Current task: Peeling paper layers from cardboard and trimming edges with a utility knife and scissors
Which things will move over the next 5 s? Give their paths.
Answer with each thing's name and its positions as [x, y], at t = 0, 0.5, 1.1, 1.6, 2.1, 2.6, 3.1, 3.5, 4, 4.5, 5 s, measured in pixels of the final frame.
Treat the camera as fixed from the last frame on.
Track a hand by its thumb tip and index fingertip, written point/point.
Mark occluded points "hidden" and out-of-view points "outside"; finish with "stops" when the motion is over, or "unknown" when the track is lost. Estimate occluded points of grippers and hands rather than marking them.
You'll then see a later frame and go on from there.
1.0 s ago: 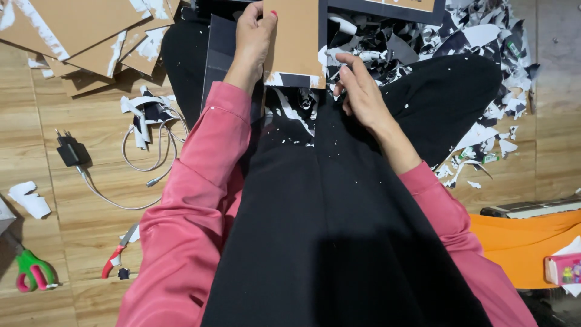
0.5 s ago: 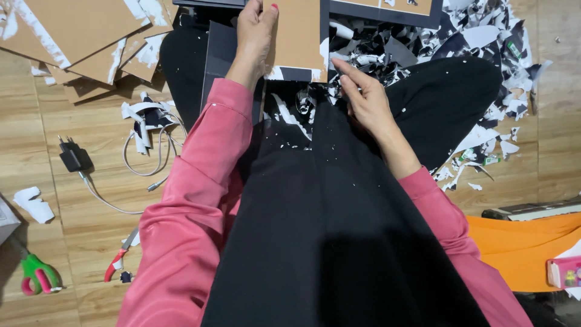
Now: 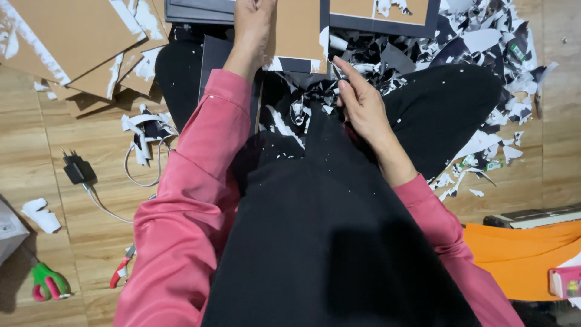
small brown cardboard panel with black and white edges: [299, 20] outside outside [290, 17] [284, 26] [288, 38] [285, 39] [285, 38] [274, 35] [276, 29] [276, 30]
utility knife with gray blade: [335, 73] [345, 52] [354, 36] [341, 54] [345, 54] [344, 49] [346, 47] [350, 50] [364, 43] [347, 48] [346, 49]
left hand: outside/[253, 15] outside outside [303, 31]/[295, 32] [304, 39]/[300, 41] [311, 49]/[309, 48] [310, 50]/[306, 47] [309, 51]/[306, 47] [297, 46]/[297, 44] [299, 40]/[297, 39] [299, 41]/[297, 42]
right hand: [343, 82]/[336, 59] [346, 64]/[344, 35] [357, 50]/[364, 15] [340, 61]/[340, 31] [345, 63]/[344, 37] [344, 58]/[343, 34] [345, 55]/[344, 32] [352, 52]/[346, 33] [362, 44]/[359, 23] [346, 55]/[346, 29] [346, 56]/[347, 30]

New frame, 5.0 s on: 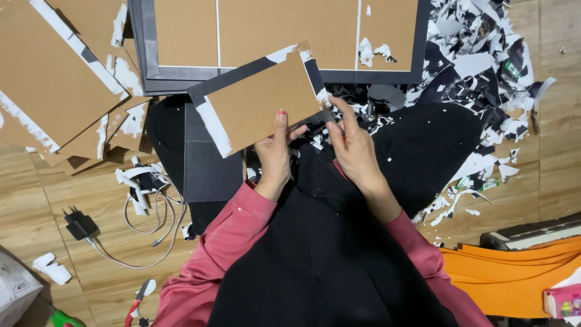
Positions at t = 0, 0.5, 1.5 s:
small brown cardboard panel with black and white edges: [259, 99] [289, 111] [290, 184]
utility knife with gray blade: [330, 118] [347, 127] [340, 140]
left hand: [283, 110]/[281, 106] [300, 131]/[289, 119] [293, 177]/[286, 184]
right hand: [330, 125]/[330, 99] [344, 139]/[341, 108] [343, 151]/[336, 121]

